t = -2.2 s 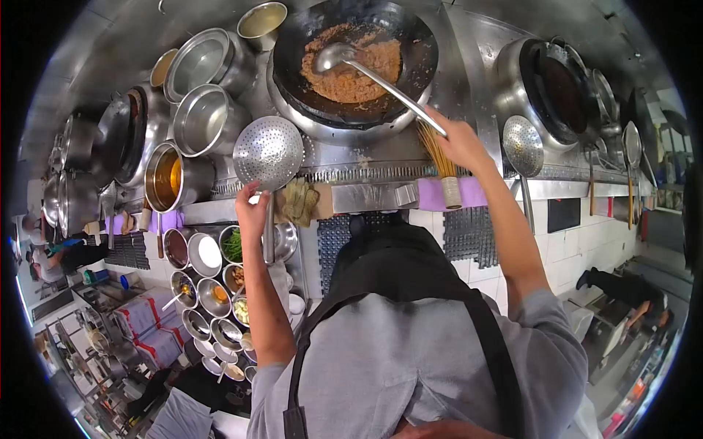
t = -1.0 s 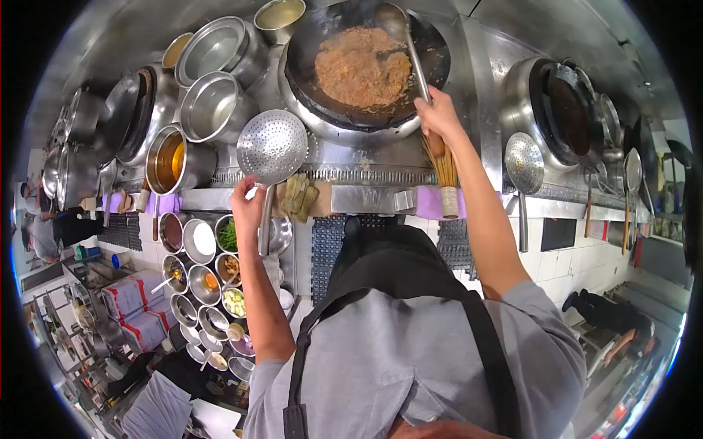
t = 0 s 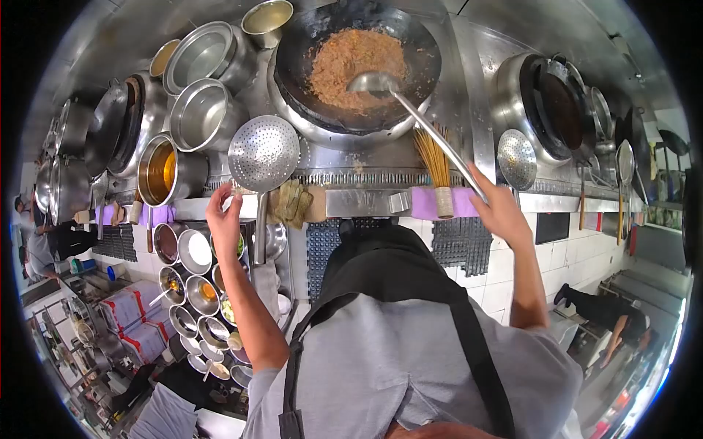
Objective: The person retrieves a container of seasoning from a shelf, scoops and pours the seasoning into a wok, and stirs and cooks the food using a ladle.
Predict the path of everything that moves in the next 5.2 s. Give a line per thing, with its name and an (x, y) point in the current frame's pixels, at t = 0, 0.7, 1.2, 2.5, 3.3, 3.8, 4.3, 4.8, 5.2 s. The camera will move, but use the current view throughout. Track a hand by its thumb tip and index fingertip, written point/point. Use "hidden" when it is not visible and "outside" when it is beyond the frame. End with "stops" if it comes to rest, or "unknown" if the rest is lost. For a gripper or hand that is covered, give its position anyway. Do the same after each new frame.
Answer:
long steel ladle with wooden grip: (412, 111) (430, 72) (410, 58) (386, 75) (382, 97) (424, 98) (388, 79) (367, 87) (399, 98)
left hand: (238, 197)/(232, 186) (235, 193)/(229, 184) (231, 199)/(226, 190) (232, 182)/(229, 177) (223, 190)/(220, 185) (228, 184)/(226, 179) (237, 192)/(235, 185) (280, 163)/(280, 156) (367, 141)/(368, 132)
right hand: (475, 198)/(471, 164) (450, 138)/(459, 113) (413, 111)/(419, 90) (431, 143)/(429, 111) (441, 158)/(430, 125) (473, 161)/(467, 130) (415, 137)/(414, 112) (411, 147)/(407, 116) (467, 214)/(471, 201)

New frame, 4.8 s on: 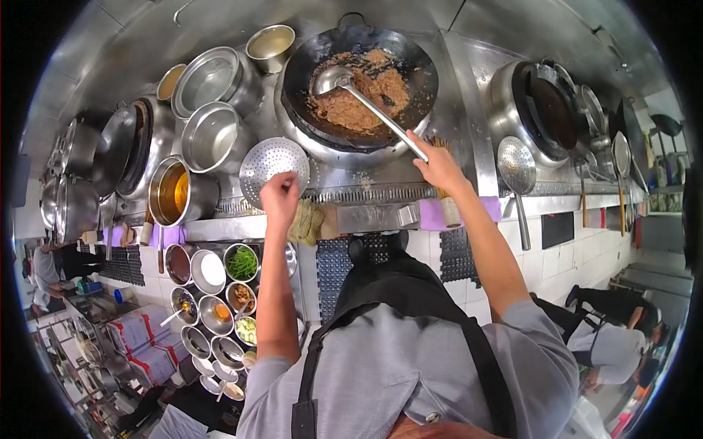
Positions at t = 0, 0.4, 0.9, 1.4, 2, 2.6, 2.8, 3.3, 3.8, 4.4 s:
long steel ladle with wooden grip: (371, 106) (402, 115) stops
left hand: (294, 181)/(294, 174) (375, 156)/(375, 148) (373, 143)/(375, 135) (374, 132)/(373, 124) (373, 132)/(371, 125) (372, 132)/(373, 124) (372, 132)/(373, 124) (373, 131)/(372, 122) (374, 132)/(372, 123) (380, 166)/(383, 150)
right hand: (416, 160)/(410, 131) (473, 218)/(476, 206) (415, 228)/(410, 227) (413, 226)/(410, 224) (416, 226)/(412, 226) (416, 227)/(413, 226) (416, 227)/(413, 226) (416, 228)/(413, 226) (416, 227)/(413, 227) (412, 266)/(411, 265)

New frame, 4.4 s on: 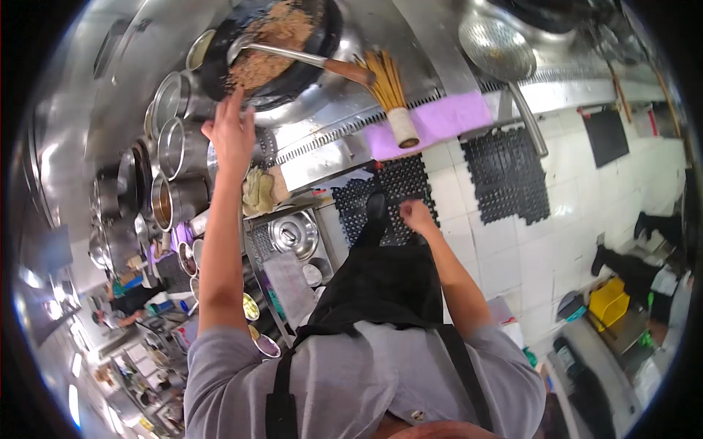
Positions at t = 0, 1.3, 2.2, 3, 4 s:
long steel ladle with wooden grip: (288, 54) (268, 23) (295, 15) (250, 49) (242, 42)
left hand: (250, 110)/(244, 94) (345, 287)/(347, 288) (309, 271)/(311, 270) (311, 268)/(314, 268) (306, 268)/(308, 266)
right hand: (401, 210)/(403, 209) (296, 50)/(301, 33) (402, 18)/outside (271, 69)/(273, 56) (282, 72)/(282, 55)

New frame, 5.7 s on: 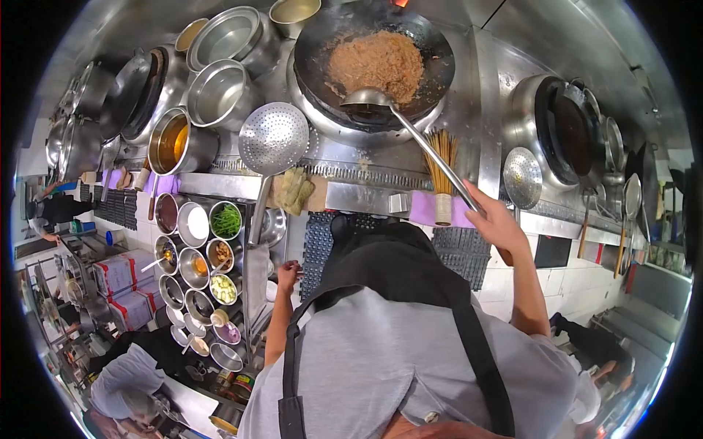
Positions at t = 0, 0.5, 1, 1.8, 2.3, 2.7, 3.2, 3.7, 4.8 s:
long steel ladle with wooden grip: (413, 132) (444, 110) (459, 76) (270, 16) (216, 45) (199, 6) (217, 42) outside (523, 26)
left hand: (297, 264)/(299, 263) (301, 273)/(303, 270) (304, 268)/(305, 265) (290, 279)/(292, 281) (294, 283)/(296, 284) (289, 282)/(291, 282) (288, 280)/(291, 281) (298, 280)/(299, 280) (309, 283)/(311, 285)
right hand: (467, 209)/(464, 175) (487, 185)/(486, 155) (489, 144)/(493, 116) (277, 22)/(282, 22) (225, 48)/(227, 51) outside/(201, 9) (225, 36)/(230, 37) outside (523, 56)/(521, 53)

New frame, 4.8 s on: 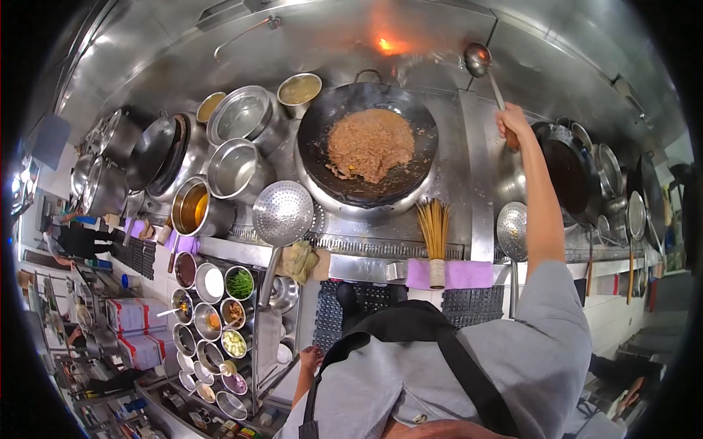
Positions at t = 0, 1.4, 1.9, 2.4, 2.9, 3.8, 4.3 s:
long steel ladle with wooden grip: (492, 83) (270, 73) (460, 64) (487, 136) (520, 219) (408, 277) (396, 261)
left hand: (317, 345)/(318, 347) (298, 346)/(300, 346) (309, 337)/(311, 337) (310, 342)/(311, 341) (346, 301)/(347, 303) (358, 254)/(350, 235) (372, 233)/(370, 228)
right hand: (496, 114)/(494, 111) (289, 66)/(280, 79) (467, 63)/(477, 68) (501, 141)/(495, 144) (531, 248)/(525, 245) (434, 329)/(427, 310) (418, 333)/(425, 306)

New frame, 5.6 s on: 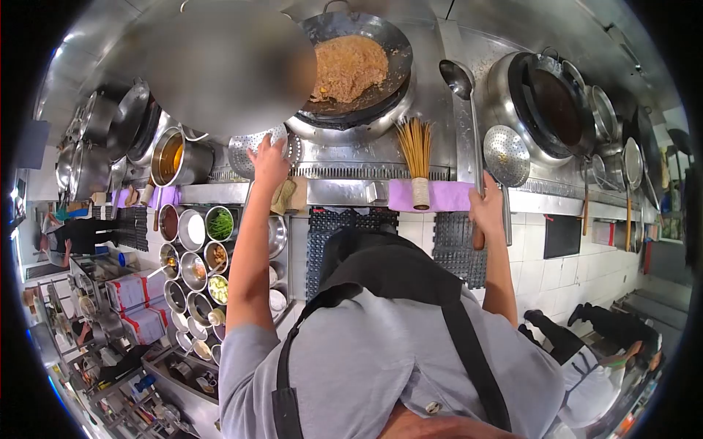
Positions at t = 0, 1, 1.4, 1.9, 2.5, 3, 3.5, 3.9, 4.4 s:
long steel ladle with wooden grip: (475, 126) (377, 52) (343, 73) (335, 80) (400, 95) (365, 76) (350, 60) (361, 99) (365, 101)
left hand: (279, 155)/(281, 139) (292, 289)/(294, 287) (283, 283)/(284, 283) (286, 283)/(287, 284) (286, 281)/(287, 279) (285, 277)/(285, 279) (284, 281)/(285, 281) (281, 278)/(282, 277) (283, 272)/(286, 272)
right hand: (472, 191)/(479, 173) (387, 103)/(391, 88) (377, 125)/(378, 103) (379, 119)/(370, 92) (465, 150)/(450, 118) (372, 123)/(383, 108) (363, 101)/(366, 84) (413, 171)/(408, 140) (397, 176)/(400, 149)

